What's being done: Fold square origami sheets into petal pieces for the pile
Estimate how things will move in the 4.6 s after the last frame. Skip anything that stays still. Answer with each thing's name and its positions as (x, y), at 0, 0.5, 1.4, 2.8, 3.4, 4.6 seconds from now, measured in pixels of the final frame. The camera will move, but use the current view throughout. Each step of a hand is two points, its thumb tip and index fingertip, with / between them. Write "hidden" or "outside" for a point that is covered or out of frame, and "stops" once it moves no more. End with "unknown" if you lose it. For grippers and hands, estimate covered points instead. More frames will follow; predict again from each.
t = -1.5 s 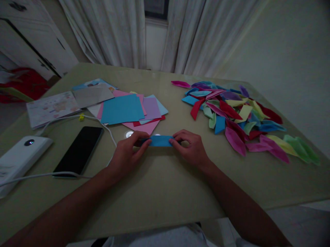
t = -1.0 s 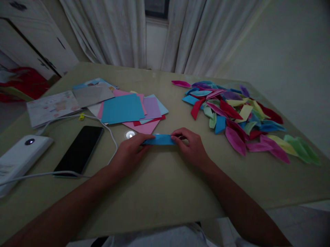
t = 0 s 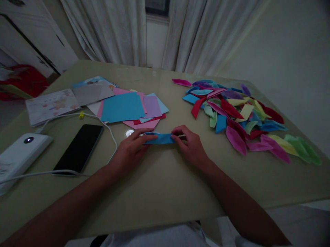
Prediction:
folded blue origami paper: (162, 139) (161, 139) (161, 138) (162, 140) (164, 136) (161, 148)
left hand: (148, 143)/(157, 138) (151, 144)/(154, 138) (151, 144)/(155, 142) (149, 146)/(155, 142) (150, 142)/(154, 141) (156, 152)/(162, 146)
right hand: (172, 136)/(172, 134) (171, 136)/(171, 135) (173, 142)/(170, 138) (173, 140)/(168, 139) (176, 137)/(170, 134) (165, 154)/(163, 143)

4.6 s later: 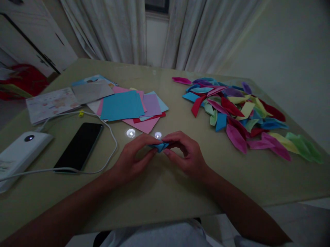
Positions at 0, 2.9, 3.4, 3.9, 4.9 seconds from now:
folded blue origami paper: (160, 146) (153, 152) (154, 151) (154, 140) (148, 145)
right hand: (164, 152)/(163, 141) (159, 159)/(160, 152) (160, 159)/(161, 152) (169, 146)/(167, 143) (163, 152)/(157, 151)

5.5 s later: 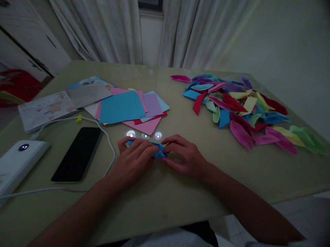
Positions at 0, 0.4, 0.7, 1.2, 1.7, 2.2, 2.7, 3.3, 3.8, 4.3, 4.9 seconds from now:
folded blue origami paper: (154, 148) (154, 143) (157, 141) (155, 140) (161, 136) (160, 137) (158, 145) (157, 149) (157, 148) (157, 147) (155, 146)
left hand: (152, 152)/(157, 152) (148, 146)/(146, 137) (143, 142)/(145, 139) (138, 139)/(143, 136) (138, 148)/(150, 136) (150, 151)/(151, 135) (145, 144)/(146, 140) (144, 147)/(154, 140) (147, 148)/(154, 137) (148, 149)/(154, 135) (146, 144)/(144, 145)
right hand: (163, 159)/(162, 155) (171, 150)/(169, 150) (171, 147)/(172, 144) (174, 141)/(170, 142) (177, 143)/(176, 139) (176, 142)/(176, 139) (175, 150)/(170, 148) (173, 155)/(167, 154) stops

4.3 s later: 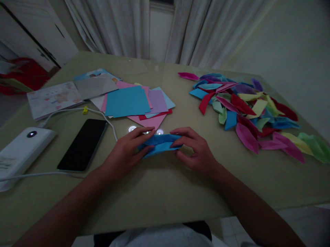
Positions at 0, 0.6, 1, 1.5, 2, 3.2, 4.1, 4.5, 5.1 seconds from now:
folded blue origami paper: (161, 144) (159, 143) (157, 144) (156, 145) (163, 143) (165, 142) (165, 151) (163, 138) (166, 131)
left hand: (152, 146)/(158, 132) (150, 140)/(148, 141) (149, 137)/(147, 137) (146, 134)/(147, 134) (154, 143)/(156, 136) (157, 149)/(162, 141) (149, 146)/(154, 140) (146, 138)/(148, 133) (149, 140)/(152, 134)
right hand: (176, 150)/(172, 149) (176, 151)/(170, 150) (175, 150)/(168, 149) (177, 144)/(170, 143) (174, 148)/(168, 139) (172, 147)/(172, 144) (176, 151)/(169, 153) (185, 146)/(172, 138) (176, 140)/(179, 134)

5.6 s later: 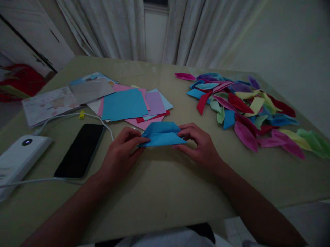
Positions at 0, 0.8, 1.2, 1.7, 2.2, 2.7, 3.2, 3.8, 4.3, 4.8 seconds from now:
folded blue origami paper: (162, 135) (161, 135) (161, 136) (162, 134) (162, 135) (166, 148) (180, 169) (181, 179) (172, 168) (164, 144)
left hand: (144, 143)/(149, 140) (146, 145)/(153, 143) (149, 147)/(154, 145) (149, 146)/(151, 144) (149, 145)/(148, 143) (153, 159)/(164, 144) (156, 157)/(162, 154) (163, 169)/(169, 164) (158, 163)/(159, 166) (151, 150)/(154, 147)
right hand: (173, 147)/(177, 137) (174, 144)/(171, 140) (172, 146)/(168, 145) (176, 142)/(172, 144) (176, 142)/(175, 141) (179, 140)/(171, 142) (172, 159)/(165, 160) (172, 164)/(166, 170) (179, 166)/(170, 170) (178, 146)/(172, 144)

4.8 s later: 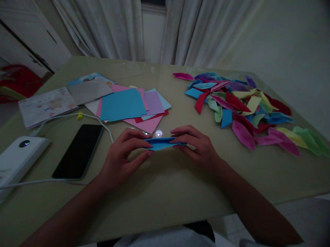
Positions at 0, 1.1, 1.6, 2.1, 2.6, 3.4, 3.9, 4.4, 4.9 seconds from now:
left hand: (150, 149)/(153, 146) (148, 142)/(150, 139) (147, 145)/(153, 141) (147, 145)/(153, 142) (148, 145)/(150, 140) (150, 147)/(149, 145) (146, 152)/(152, 150) (150, 153)/(152, 150) (148, 150)/(153, 150)
right hand: (176, 145)/(170, 143) (172, 139)/(171, 139) (171, 144)/(166, 138) (174, 141)/(169, 139) (173, 142)/(170, 141) (173, 140)/(173, 142) (176, 143)/(175, 143) (181, 143)/(183, 135) (178, 139)/(182, 130)

